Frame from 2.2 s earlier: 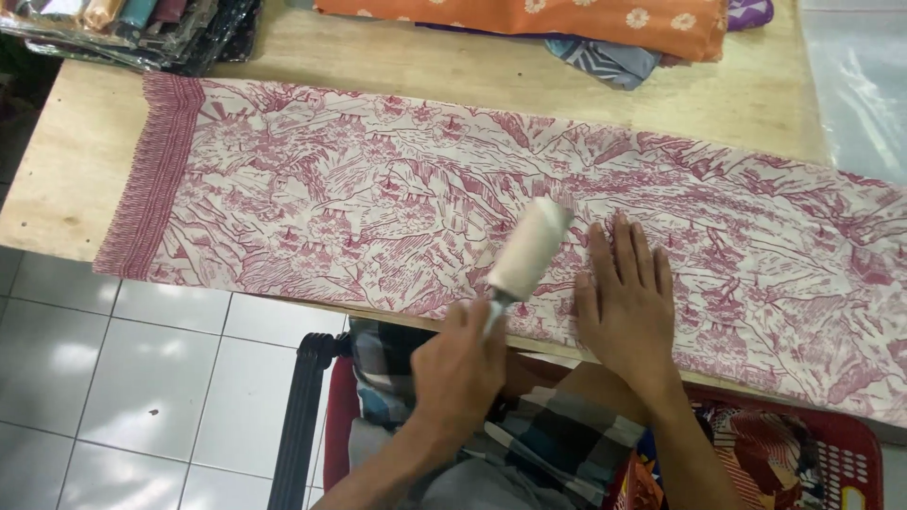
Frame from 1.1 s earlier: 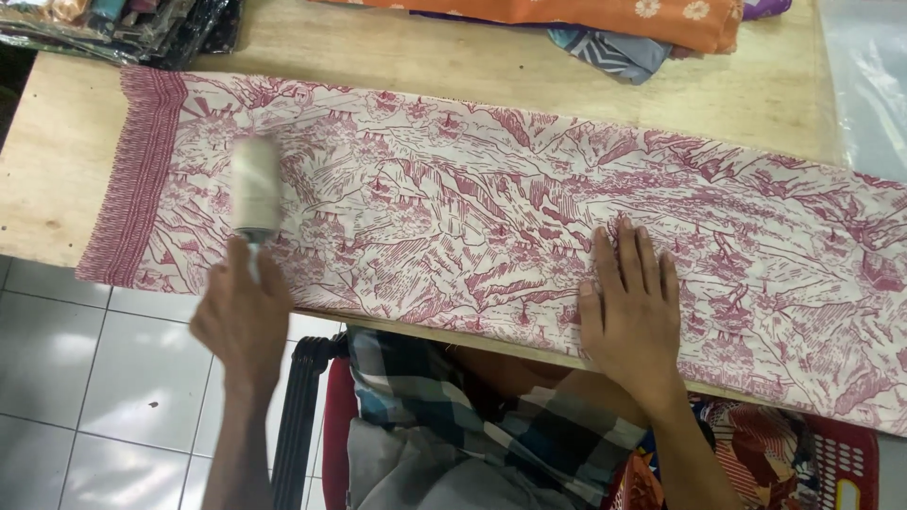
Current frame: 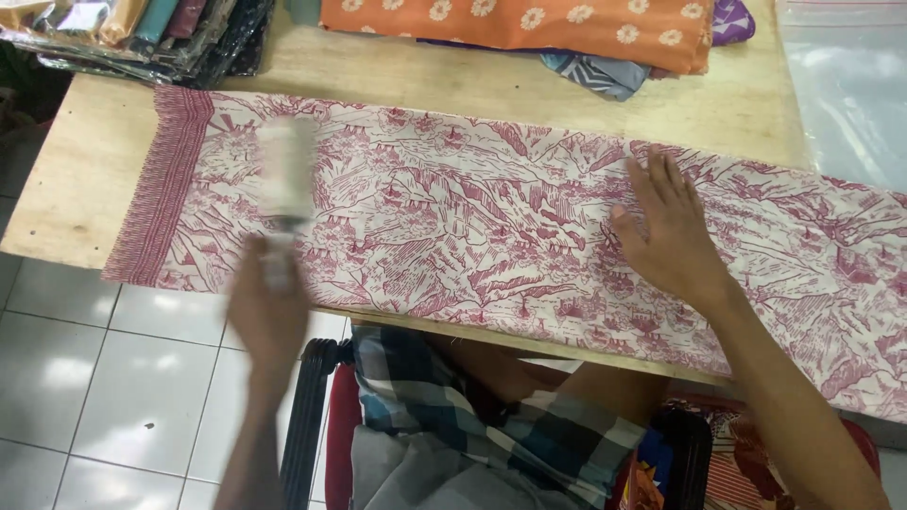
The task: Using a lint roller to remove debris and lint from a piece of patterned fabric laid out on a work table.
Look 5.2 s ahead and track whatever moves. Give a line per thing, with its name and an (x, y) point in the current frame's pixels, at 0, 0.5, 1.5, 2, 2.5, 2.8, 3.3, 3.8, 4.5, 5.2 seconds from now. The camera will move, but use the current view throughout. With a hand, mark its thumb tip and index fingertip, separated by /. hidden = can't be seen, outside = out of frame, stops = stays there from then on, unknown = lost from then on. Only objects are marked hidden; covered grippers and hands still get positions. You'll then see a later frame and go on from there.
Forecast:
white lint roller: (286, 173) (565, 200) (258, 102) (343, 106) (601, 196) (567, 166) (407, 101) (430, 96) (514, 127) (531, 130)
left hand: (289, 257)/(271, 242) (534, 261)/(529, 256) (251, 152)/(246, 150) (331, 182)/(326, 175) (563, 253)/(559, 247) (537, 221)/(530, 215) (392, 155)/(385, 147) (407, 162)/(393, 155) (460, 152)/(453, 151) (476, 159)/(469, 156)
right hand: (612, 206)/(626, 162) (613, 200)/(620, 155) (613, 200)/(621, 155) (628, 193)/(627, 151) (668, 182)/(654, 153) (659, 183)/(652, 152) (656, 184)/(650, 153) stops

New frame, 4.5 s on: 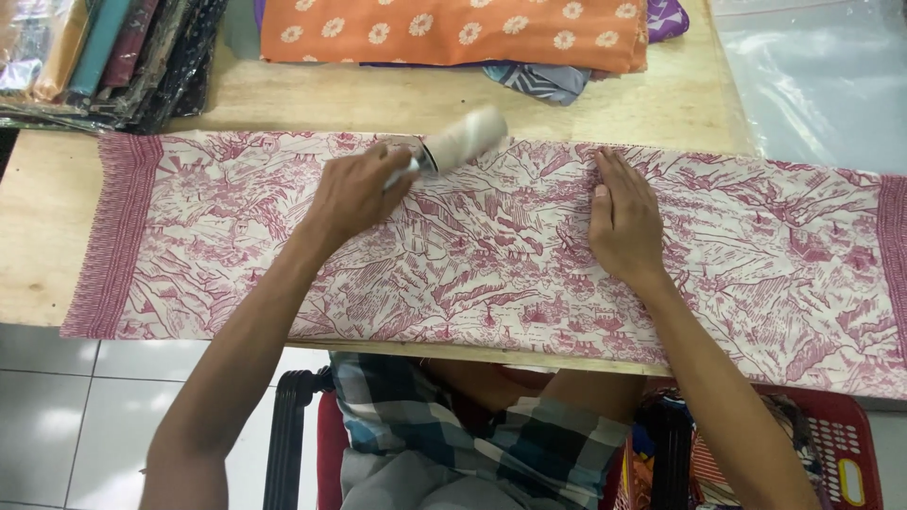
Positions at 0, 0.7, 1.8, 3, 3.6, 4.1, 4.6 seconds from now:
white lint roller: (462, 142) (480, 143) (427, 51) stops
left hand: (411, 171)/(406, 170) (428, 177)/(422, 174) (402, 115)/(405, 121) stops
right hand: (598, 187)/(595, 156) (598, 189)/(594, 156) (498, 178)/(514, 112) (502, 181)/(497, 155) (499, 181)/(491, 139) (498, 181)/(490, 134) (494, 180)/(491, 129)

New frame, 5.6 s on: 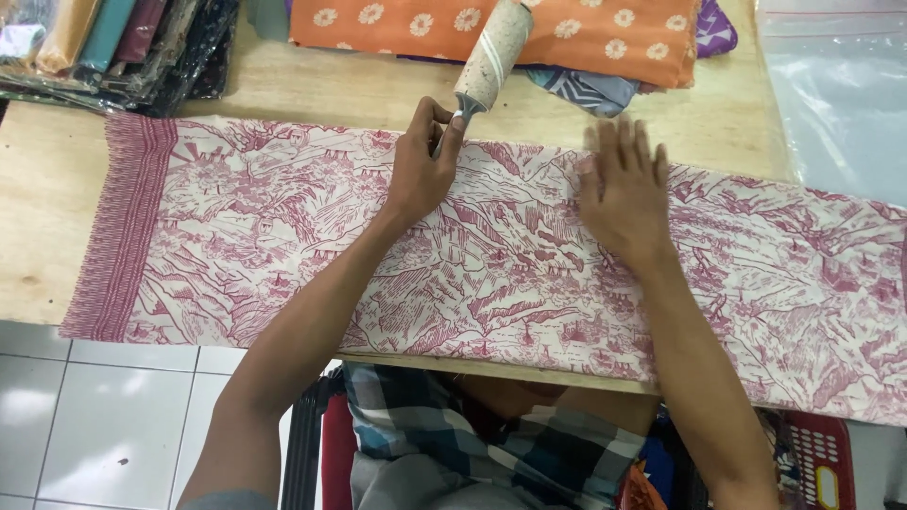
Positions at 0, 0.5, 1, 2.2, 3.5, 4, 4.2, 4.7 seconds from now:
white lint roller: (492, 58) (495, 59) (481, 57) (535, 79) (491, 144) (328, 99) (360, 112) (503, 192)
left hand: (460, 121)/(458, 124) (462, 124)/(459, 131) (448, 124)/(448, 136) (496, 139)/(487, 138) (464, 207)/(457, 198) (326, 157)/(312, 145) (357, 185)/(352, 167) (474, 263)/(471, 261)
right hand: (584, 162)/(600, 124) (616, 240)/(634, 201) (384, 373)/(379, 336) (630, 289)/(608, 252) (631, 223)/(646, 178) (628, 224)/(644, 180) (628, 208)/(646, 166) (613, 192)/(637, 150)

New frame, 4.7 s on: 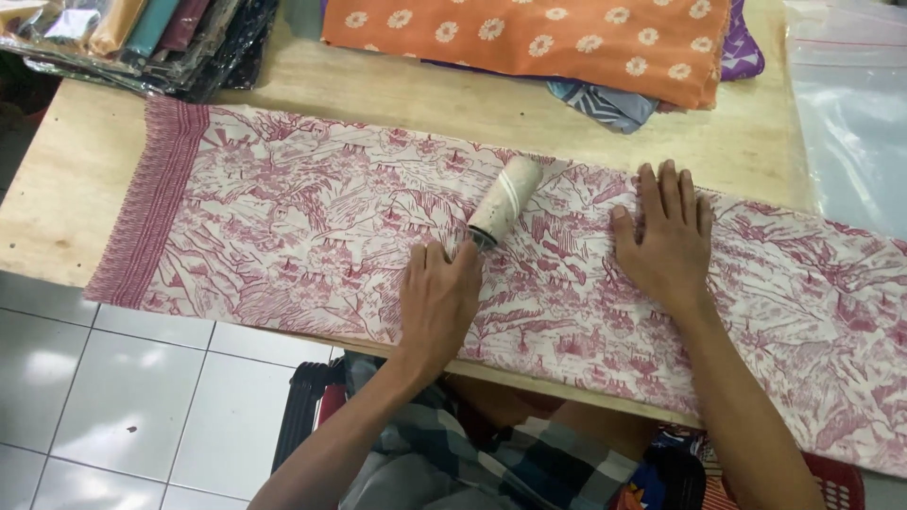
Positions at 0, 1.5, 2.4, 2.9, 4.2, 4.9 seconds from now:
white lint roller: (503, 201) (256, 125) (250, 167) (112, 180) (197, 223) (291, 261)
left hand: (469, 268)/(466, 266) (255, 191)/(246, 192) (250, 226)/(239, 223) (124, 231)/(113, 245) (203, 282)/(190, 297) (288, 332)/(285, 341)

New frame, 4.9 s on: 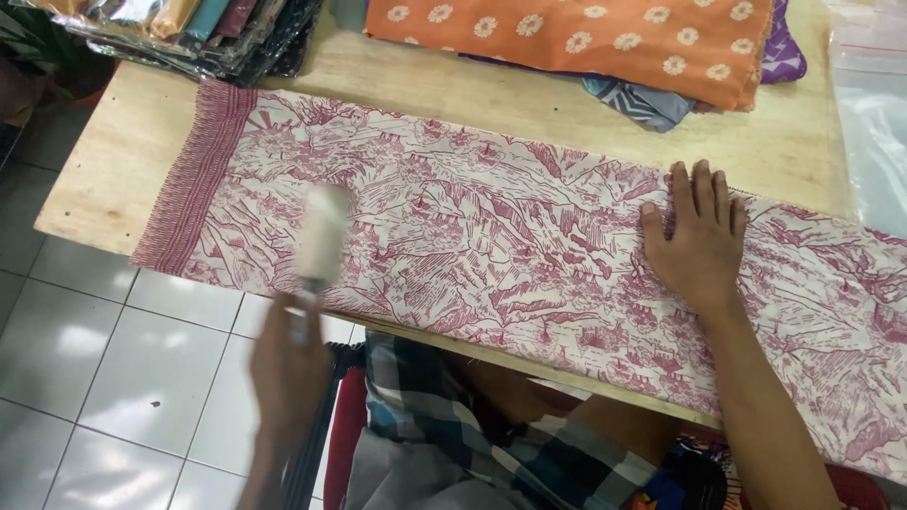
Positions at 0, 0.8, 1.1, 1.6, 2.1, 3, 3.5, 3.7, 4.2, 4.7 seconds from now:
white lint roller: (322, 238) (275, 245) (166, 249) (297, 252) (655, 391) (539, 312) (362, 281) (311, 281) (590, 370) (602, 373)
left hand: (315, 305)/(311, 314) (267, 303)/(261, 323) (169, 304)/(165, 323) (303, 322)/(305, 327) (626, 451)/(602, 472) (529, 375)/(533, 413) (362, 343)/(376, 378) (318, 338)/(330, 385) (567, 443)/(552, 479) (582, 429)/(579, 470)
right hand: (647, 207)/(679, 163) (647, 203)/(679, 160) (648, 204)/(679, 159) (657, 200)/(690, 155) (726, 301)/(725, 261) (708, 323)/(723, 275) stops

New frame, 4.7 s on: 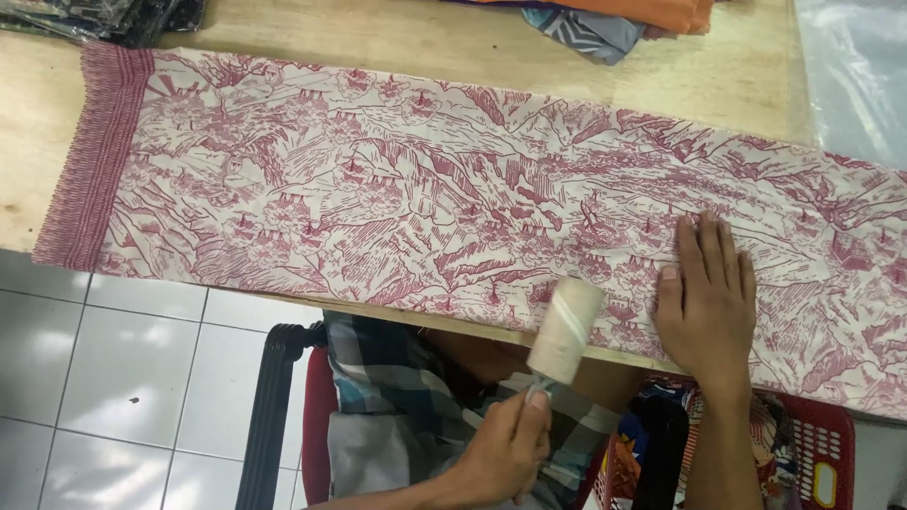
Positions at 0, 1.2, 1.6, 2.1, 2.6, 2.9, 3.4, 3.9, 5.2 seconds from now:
white lint roller: (564, 333) (245, 267) (126, 270) (66, 279) (488, 259) (474, 256) (310, 201) (81, 212) (471, 199)
left hand: (545, 393)/(544, 433) (254, 329)/(286, 380) (150, 323)/(193, 340) (153, 349)/(182, 365) (469, 326)/(445, 319) (454, 325)/(427, 330) (312, 273)/(290, 293) (107, 272)/(100, 306) (447, 266)/(416, 270)
right hand: (670, 270)/(683, 217) (666, 272)/(682, 219) (666, 273)/(680, 220) (657, 271)/(683, 220) (579, 276)/(585, 223) stops

